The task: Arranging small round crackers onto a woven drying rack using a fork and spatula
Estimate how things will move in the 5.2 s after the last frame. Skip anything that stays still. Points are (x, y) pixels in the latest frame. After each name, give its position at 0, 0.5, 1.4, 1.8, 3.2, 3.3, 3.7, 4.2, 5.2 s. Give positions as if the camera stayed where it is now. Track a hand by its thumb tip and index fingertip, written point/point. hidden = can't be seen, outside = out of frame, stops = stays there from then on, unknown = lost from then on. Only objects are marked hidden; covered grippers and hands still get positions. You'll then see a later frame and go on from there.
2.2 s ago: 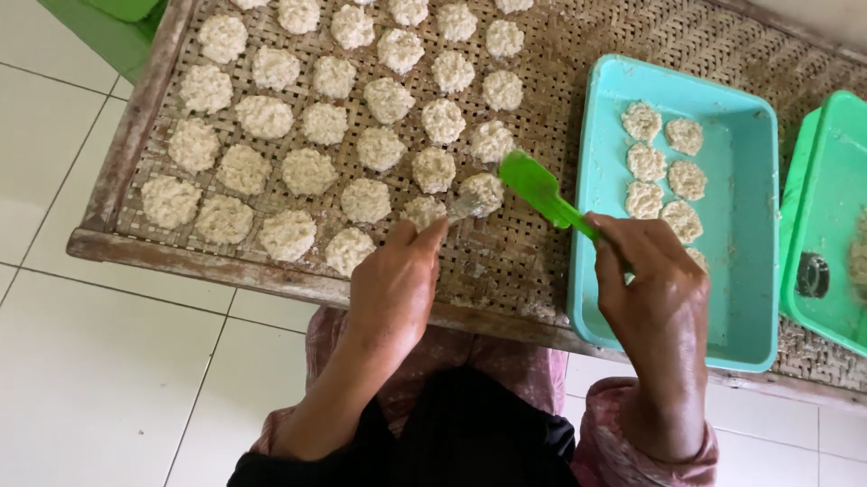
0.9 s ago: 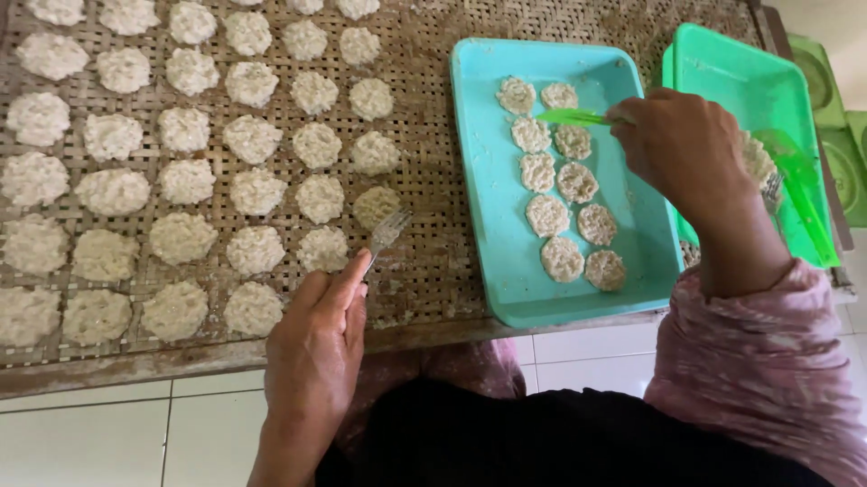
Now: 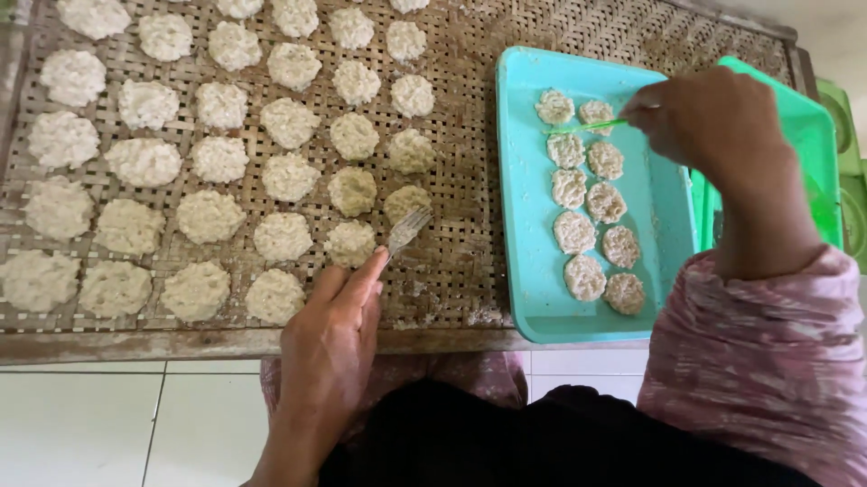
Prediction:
green plastic spatula: (612, 123) (618, 74) (610, 81) (628, 76) (667, 98) (654, 91) (636, 88) (654, 122) (617, 121)
metal fork: (393, 246) (394, 250) (393, 255) (393, 256) (410, 257) (412, 257) (410, 259) (415, 258) (271, 220)
left hand: (375, 293)/(379, 251) (378, 297)/(380, 258) (374, 299)/(376, 263) (370, 303)/(378, 263) (392, 305)/(397, 266) (396, 303)/(400, 264) (391, 299)/(396, 265) (401, 303)/(404, 265) (263, 280)/(253, 234)
right hand: (644, 115)/(637, 111) (649, 68)/(650, 61) (639, 77)/(629, 67) (659, 66)/(648, 68) (707, 97)/(689, 84) (683, 99)/(674, 79) (677, 93)/(654, 75) (696, 116)/(686, 116) (671, 115)/(649, 110)

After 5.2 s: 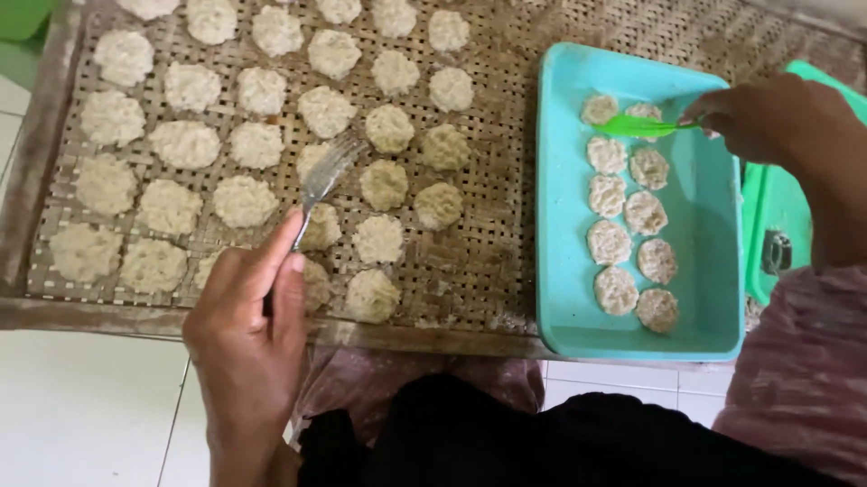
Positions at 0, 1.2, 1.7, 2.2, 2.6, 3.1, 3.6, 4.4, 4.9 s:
green plastic spatula: (661, 127) (561, 274) (492, 300) (490, 305) (487, 307) (508, 304) (518, 282) (516, 273) (527, 270)
metal fork: (308, 206) (340, 243) (408, 292) (405, 292) (431, 284) (421, 281) (403, 284) (402, 285) (375, 285)
small round rice cracker: (599, 110) (490, 222) (433, 254) stops
left hand: (297, 263)/(290, 218) (331, 292)/(319, 245) (378, 336)/(395, 297) (374, 341)/(393, 296) (384, 333)/(416, 283) (380, 326)/(406, 280) (371, 327)/(389, 291) (370, 332)/(385, 288) (345, 334)/(359, 293)
right hand: (721, 124)/(697, 118) (622, 306)/(606, 303) (523, 339)/(510, 314) (521, 350)/(504, 315) (512, 368)/(493, 314) (560, 340)/(549, 313) (563, 310)/(551, 294) (564, 308)/(556, 291) (576, 308)/(569, 286)

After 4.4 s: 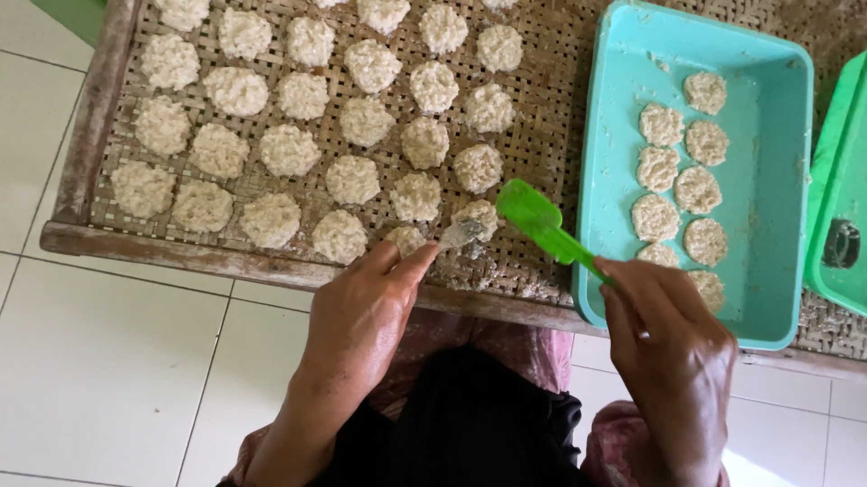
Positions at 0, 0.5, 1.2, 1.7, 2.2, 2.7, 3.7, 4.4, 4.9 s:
green plastic spatula: (566, 245) (578, 242) (536, 252) (554, 242) (572, 242) (556, 246) (571, 243) (752, 104) (744, 72)
metal fork: (444, 242) (417, 239) (429, 246) (426, 242) (441, 246) (424, 241) (431, 234) (439, 232) (442, 233)
left hand: (408, 285)/(427, 243) (383, 284)/(401, 245) (398, 288)/(416, 249) (393, 286)/(412, 245) (407, 280)/(425, 246) (394, 283)/(412, 246) (399, 282)/(419, 241) (404, 276)/(420, 238) (406, 276)/(424, 239)
right hand: (613, 287)/(607, 268) (626, 289)/(623, 265) (577, 287)/(573, 274) (601, 289)/(597, 263) (621, 291)/(619, 262) (601, 284)/(594, 267) (613, 281)/(604, 262) (794, 114)/(785, 107) (789, 96)/(778, 77)

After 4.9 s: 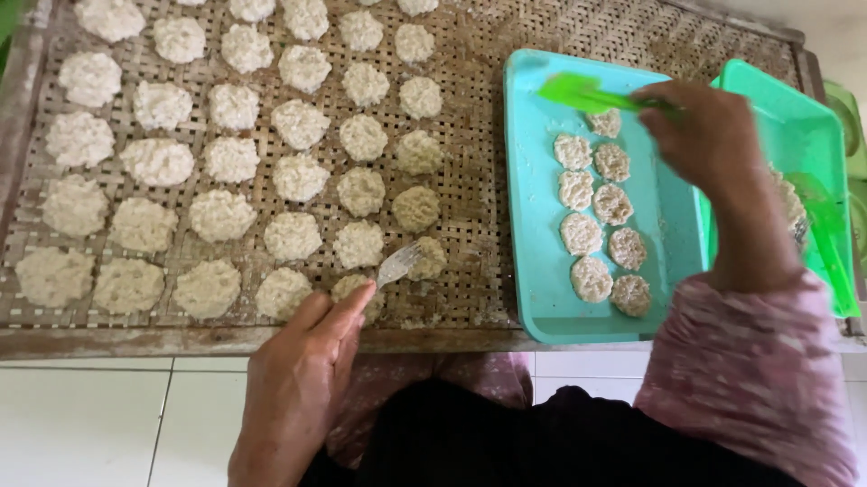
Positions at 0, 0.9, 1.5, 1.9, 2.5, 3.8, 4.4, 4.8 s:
green plastic spatula: (612, 100) (683, 174) (650, 176) (641, 175) (616, 155) (637, 144) (626, 131) (631, 133)
metal fork: (381, 279) (392, 280) (394, 284) (395, 282) (402, 279) (404, 280) stops
left hand: (352, 329)/(364, 288) (363, 334)/(380, 287) (365, 336)/(382, 290) (365, 336)/(382, 288) (374, 329)/(387, 285) (375, 331)/(391, 285) stops
right hand: (649, 116)/(638, 102) (720, 206)/(730, 179) (689, 182)/(687, 175) (678, 177)/(678, 179) (642, 147)/(642, 151) (681, 151)/(678, 134) (664, 125)/(660, 128) (667, 138)/(665, 121)

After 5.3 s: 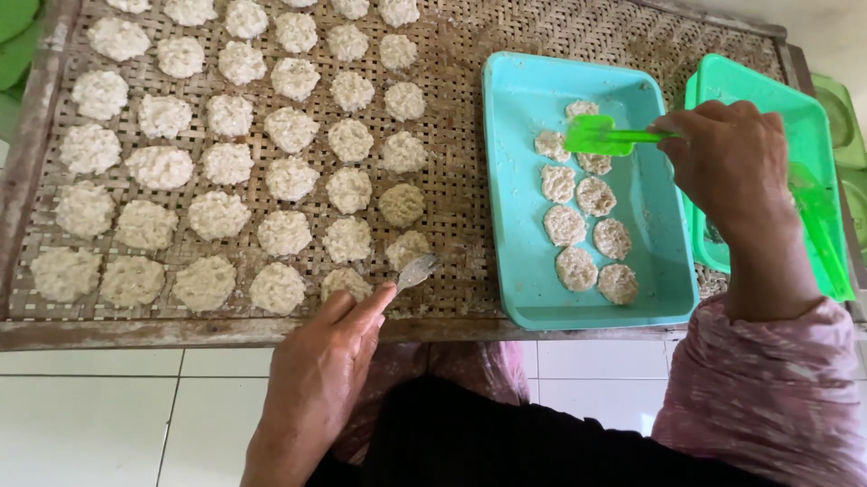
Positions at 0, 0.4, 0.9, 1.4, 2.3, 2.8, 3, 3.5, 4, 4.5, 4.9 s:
green plastic spatula: (631, 137) (629, 141) (637, 135) (648, 131) (617, 157) (620, 128) (636, 201) (471, 316) (468, 327) stops
metal fork: (401, 281) (402, 282) (403, 281) (400, 284) (392, 283) (335, 271) (313, 275) (363, 308) (383, 316) (383, 318) (380, 323)
small round rice cracker: (553, 145) (552, 145) (551, 147) (551, 147) (546, 155) (548, 110) (545, 170) (388, 287) (399, 294) stops
left hand: (371, 331)/(388, 287) (371, 332)/(388, 286) (372, 333)/(389, 287) (371, 333)/(386, 293) (365, 339)/(381, 291) (309, 330)/(321, 278) (297, 329)/(297, 279) (338, 361)/(347, 310) (359, 362)/(372, 321) (354, 369)/(367, 323) (347, 376)/(365, 328)
right hand: (672, 145)/(662, 129) (671, 152)/(660, 134) (673, 138)/(668, 129) (693, 139)/(687, 120) (656, 153)/(649, 147) (667, 144)/(660, 121) (677, 218)/(670, 195) (502, 340)/(496, 316) (503, 357)/(497, 332) (507, 348)/(500, 330) (513, 356)/(508, 332)

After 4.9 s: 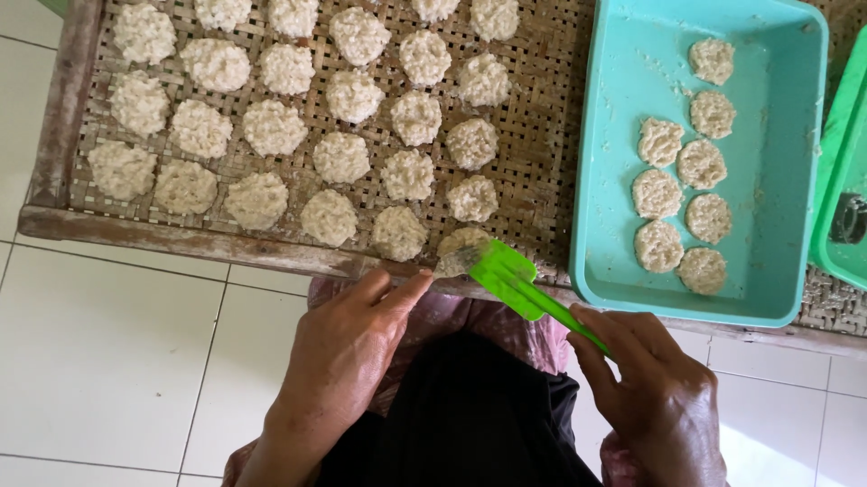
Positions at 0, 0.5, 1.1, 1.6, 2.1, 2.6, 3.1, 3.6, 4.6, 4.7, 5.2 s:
green plastic spatula: (540, 298) (544, 297) (558, 269) (544, 279) (553, 290) (561, 276) (537, 284) (531, 278) (557, 273) (550, 277) (552, 280)
metal fork: (439, 271) (449, 265) (430, 263) (435, 266) (432, 273) (398, 267) (406, 278) (407, 277) (415, 268) (414, 267) (400, 273)
left hand: (397, 317)/(422, 273) (406, 308)/(433, 268) (388, 310)/(415, 269) (398, 312)/(419, 270) (392, 321)/(416, 274) (363, 313)/(385, 266) (372, 323)/(390, 276) (369, 332)/(392, 281) (379, 315)/(401, 269) (381, 315)/(400, 271) (367, 322)/(389, 275)
right hand: (579, 339)/(581, 313) (585, 341)/(588, 316) (600, 317)/(601, 290) (592, 325)/(592, 298) (603, 333)/(602, 305) (606, 319)/(608, 293) (586, 325)/(587, 301) (581, 319)/(578, 296) (607, 317)/(608, 294) (595, 318)/(594, 297) (600, 324)/(599, 296)

